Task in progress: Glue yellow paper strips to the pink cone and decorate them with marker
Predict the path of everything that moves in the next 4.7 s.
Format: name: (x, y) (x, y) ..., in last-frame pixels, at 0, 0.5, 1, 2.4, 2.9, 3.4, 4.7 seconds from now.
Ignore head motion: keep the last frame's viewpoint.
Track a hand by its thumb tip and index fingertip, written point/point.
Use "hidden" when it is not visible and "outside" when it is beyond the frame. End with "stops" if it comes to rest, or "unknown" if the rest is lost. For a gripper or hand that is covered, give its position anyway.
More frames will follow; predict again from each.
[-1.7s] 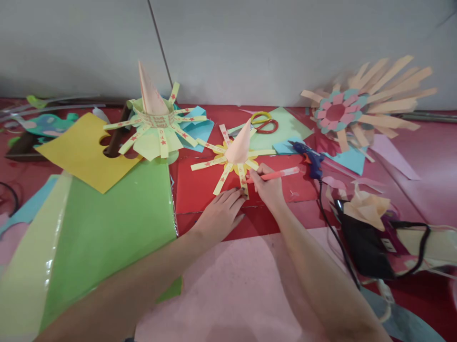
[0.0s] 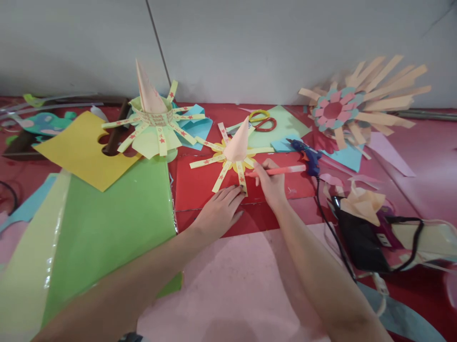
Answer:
pink paper cone with yellow strips: (236, 149) (235, 148) (244, 137) (236, 149) stops
red marker pen: (281, 171) (271, 148) (311, 119) (274, 169) (266, 177) (277, 175) (272, 167)
left hand: (242, 208)/(246, 196) (239, 207)/(245, 202) (241, 212)/(249, 210) (247, 217)/(253, 203) (246, 216)/(250, 200) (243, 215)/(248, 198) (245, 216)/(248, 196)
right hand: (254, 163)/(260, 176) (255, 131)/(252, 128) (278, 84)/(274, 95) (263, 155)/(258, 156) (255, 162)/(251, 162) (259, 160)/(251, 167) (250, 158)/(256, 167)

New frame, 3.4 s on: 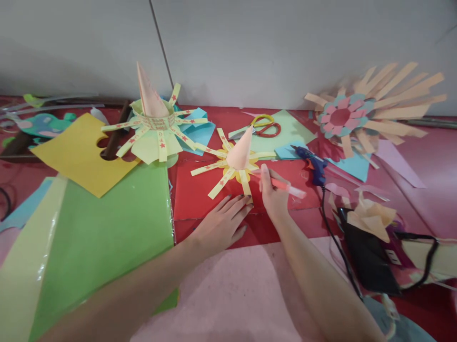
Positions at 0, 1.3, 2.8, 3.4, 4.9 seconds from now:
red marker pen: (282, 185) (277, 177) (280, 182) (278, 179) (280, 184)
right hand: (264, 169)/(254, 175) (254, 166)/(259, 176) (259, 170)/(265, 183) (254, 172)/(263, 185) (257, 174)/(266, 191)

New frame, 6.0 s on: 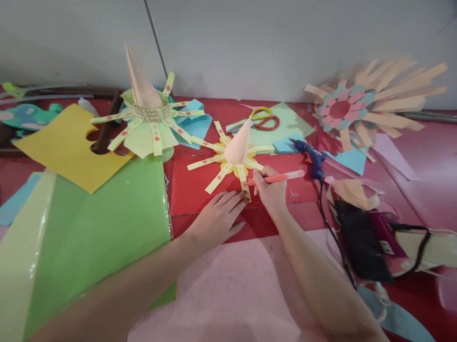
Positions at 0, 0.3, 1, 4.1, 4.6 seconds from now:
left hand: (245, 221)/(246, 201) (244, 221)/(246, 201) (245, 220)/(246, 201) (244, 212)/(251, 193) (244, 211)/(257, 191)
right hand: (255, 170)/(262, 185) (253, 168)/(259, 185) (259, 172)/(268, 183) (372, 252)/(354, 242) unknown

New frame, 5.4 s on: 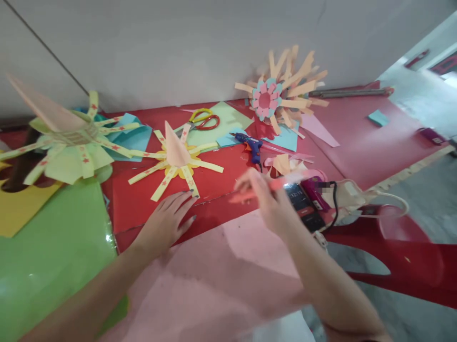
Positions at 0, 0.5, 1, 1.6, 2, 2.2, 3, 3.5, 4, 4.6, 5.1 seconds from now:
red marker pen: (261, 190) (216, 166) (213, 169) (210, 173) stops
right hand: (249, 168)/(238, 192) (199, 159)/(203, 176) (191, 164)/(200, 179) (187, 166)/(201, 181) (192, 167)/(203, 181) (190, 169)/(203, 183) (193, 170)/(203, 184) (192, 170)/(202, 183) (192, 170)/(201, 184) (194, 171)/(203, 183) (194, 170)/(204, 182)

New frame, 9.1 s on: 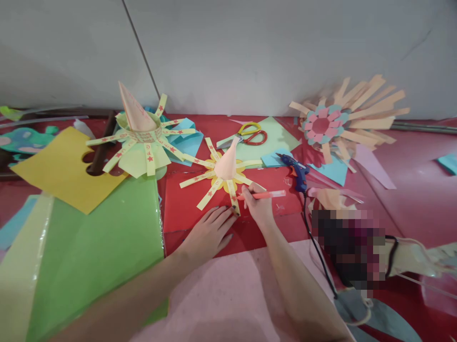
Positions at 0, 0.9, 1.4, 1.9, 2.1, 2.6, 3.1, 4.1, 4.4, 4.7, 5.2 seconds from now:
red marker pen: (263, 196) (248, 163) (327, 182) (254, 165) (248, 165) (249, 165) (269, 186) (268, 192) stops
left hand: (232, 232)/(236, 217) (230, 230)/(239, 219) (231, 241)/(243, 234) (233, 242)/(242, 236) (232, 233)/(241, 224) (235, 232)/(237, 212) stops
right hand: (244, 186)/(251, 200) (229, 146)/(227, 149) (269, 124)/(261, 132) (238, 141)/(235, 147) (236, 146)/(233, 150) (237, 147)/(235, 149) (261, 167)/(254, 160) (248, 178)/(246, 191) stops

